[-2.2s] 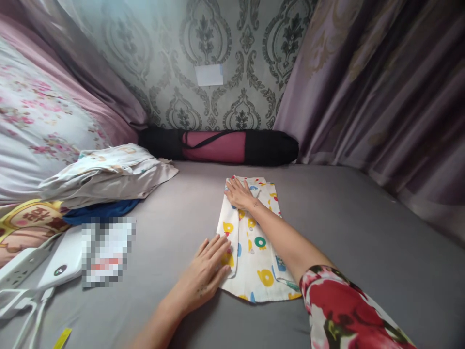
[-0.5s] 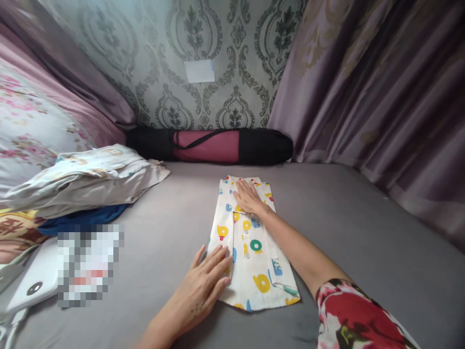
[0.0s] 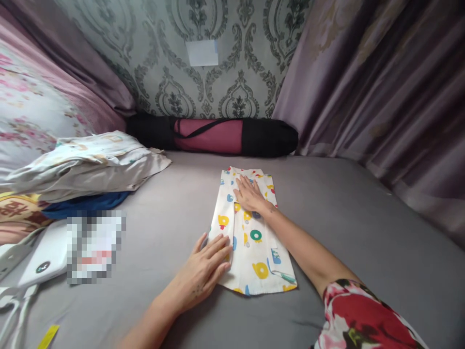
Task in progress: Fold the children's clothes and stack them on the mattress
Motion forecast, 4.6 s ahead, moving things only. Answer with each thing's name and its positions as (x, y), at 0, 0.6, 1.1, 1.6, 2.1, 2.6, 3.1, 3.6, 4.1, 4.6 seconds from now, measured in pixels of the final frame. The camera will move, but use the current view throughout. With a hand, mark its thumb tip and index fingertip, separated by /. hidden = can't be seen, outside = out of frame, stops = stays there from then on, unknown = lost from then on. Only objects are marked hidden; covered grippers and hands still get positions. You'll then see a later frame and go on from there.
left hand: (225, 267)/(235, 249) (200, 238)/(206, 230) (195, 237)/(201, 229) (194, 238)/(200, 230) (212, 252)/(217, 239) (231, 276)/(236, 247) (235, 279)/(240, 249) (233, 288)/(236, 252) (217, 282)/(224, 273) (215, 268)/(221, 265)
right hand: (235, 190)/(237, 180) (221, 213)/(223, 198) (212, 224)/(215, 207) (202, 248)/(207, 224) (220, 262)/(220, 231) (247, 265)/(246, 235) (246, 271)/(242, 241) (265, 247)/(263, 226) (296, 289)/(288, 278) (291, 269)/(285, 277)

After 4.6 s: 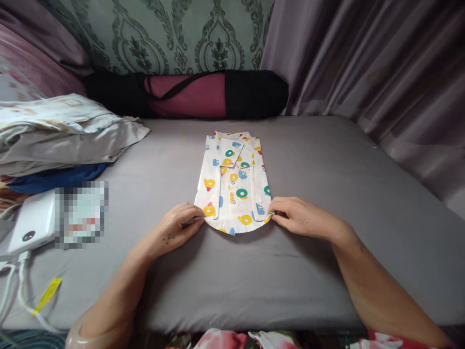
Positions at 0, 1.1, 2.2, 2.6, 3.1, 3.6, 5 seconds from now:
white child's shirt with colorful letter print: (234, 182) (233, 172) stops
left hand: (202, 221)/(209, 219) (205, 190)/(203, 177) (229, 213)/(231, 189) (229, 214)/(232, 193) (219, 203)/(222, 187) (208, 192)/(210, 178) (185, 178)/(192, 169)
right hand: (274, 216)/(269, 223) (269, 192)/(266, 186) (241, 212)/(230, 192) (240, 213)/(229, 196) (247, 204)/(240, 185) (247, 198)/(244, 178) (207, 209)/(197, 192)

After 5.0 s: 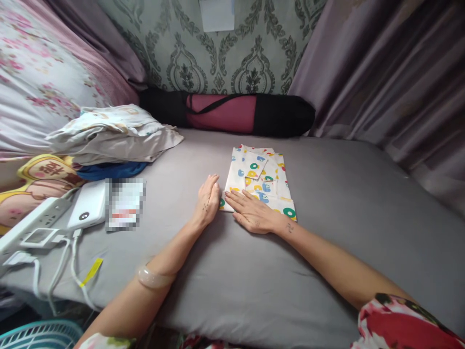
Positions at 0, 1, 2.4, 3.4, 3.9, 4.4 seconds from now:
white child's shirt with colorful letter print: (257, 183) (257, 183) (257, 183) (260, 179) (264, 200) (265, 224)
left hand: (216, 184)/(221, 177) (247, 212)/(249, 195) (241, 213)/(243, 200) (229, 200)/(241, 195) (227, 222)/(241, 219) (229, 213)/(224, 217)
right hand: (233, 216)/(223, 198) (255, 218)/(249, 201) (276, 208)/(277, 191) (299, 208)/(275, 195) unknown

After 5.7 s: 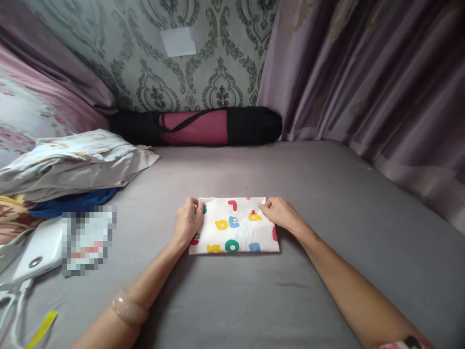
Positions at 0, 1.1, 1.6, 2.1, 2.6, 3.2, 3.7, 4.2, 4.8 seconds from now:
left hand: (202, 204)/(200, 206) (232, 231)/(228, 210) (231, 226)/(229, 213) (229, 218)/(228, 204) (219, 212)/(210, 201) (217, 209)/(215, 200) (226, 221)/(226, 206) (228, 218)/(220, 203) (223, 216)/(213, 201)
right hand: (263, 206)/(269, 214) (237, 226)/(236, 206) (237, 225)/(235, 207) (233, 221)/(231, 203) (233, 220)/(231, 202) (220, 226)/(221, 206) (232, 221)/(232, 203) (239, 218)/(242, 201) (246, 214)/(255, 199)

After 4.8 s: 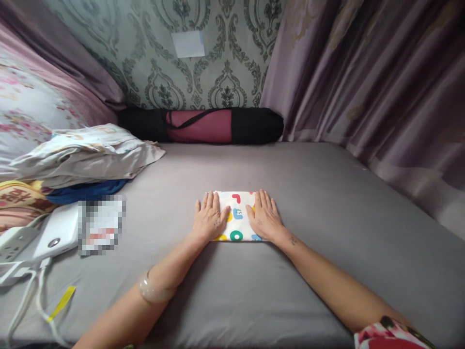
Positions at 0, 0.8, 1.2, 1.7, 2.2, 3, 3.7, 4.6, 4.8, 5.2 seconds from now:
white child's shirt with colorful letter print: (237, 216) (237, 216) (237, 216) (239, 216) (238, 216) (243, 194) (240, 192) (239, 197) stops
left hand: (228, 207)/(217, 194) (241, 235)/(236, 207) (236, 201)/(233, 195) (227, 196)/(222, 193) (225, 196)/(219, 193) (218, 172)/(218, 169) (218, 202)/(226, 206) (238, 194)/(237, 184) (237, 192)/(235, 183) (232, 191)/(226, 181)
right hand: (249, 206)/(257, 193) (238, 226)/(241, 204) (243, 203)/(245, 190) (251, 195)/(247, 194) (251, 195)/(247, 191) (273, 183)/(271, 184) (272, 203)/(259, 205) (242, 197)/(239, 185) (242, 195)/(240, 184) (251, 191)/(253, 181)

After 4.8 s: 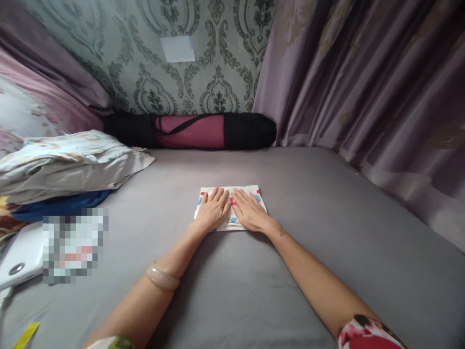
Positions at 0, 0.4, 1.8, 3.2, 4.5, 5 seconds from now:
left hand: (229, 202)/(228, 192) (223, 201)/(218, 190) (188, 193)/(194, 185) (221, 202)/(218, 190) (201, 206)/(197, 210) (205, 208)/(202, 211)
right hand: (235, 205)/(232, 193) (244, 201)/(246, 189) (207, 200)/(212, 188) (237, 199)/(240, 187) (260, 203)/(264, 208) (255, 210)/(255, 209)

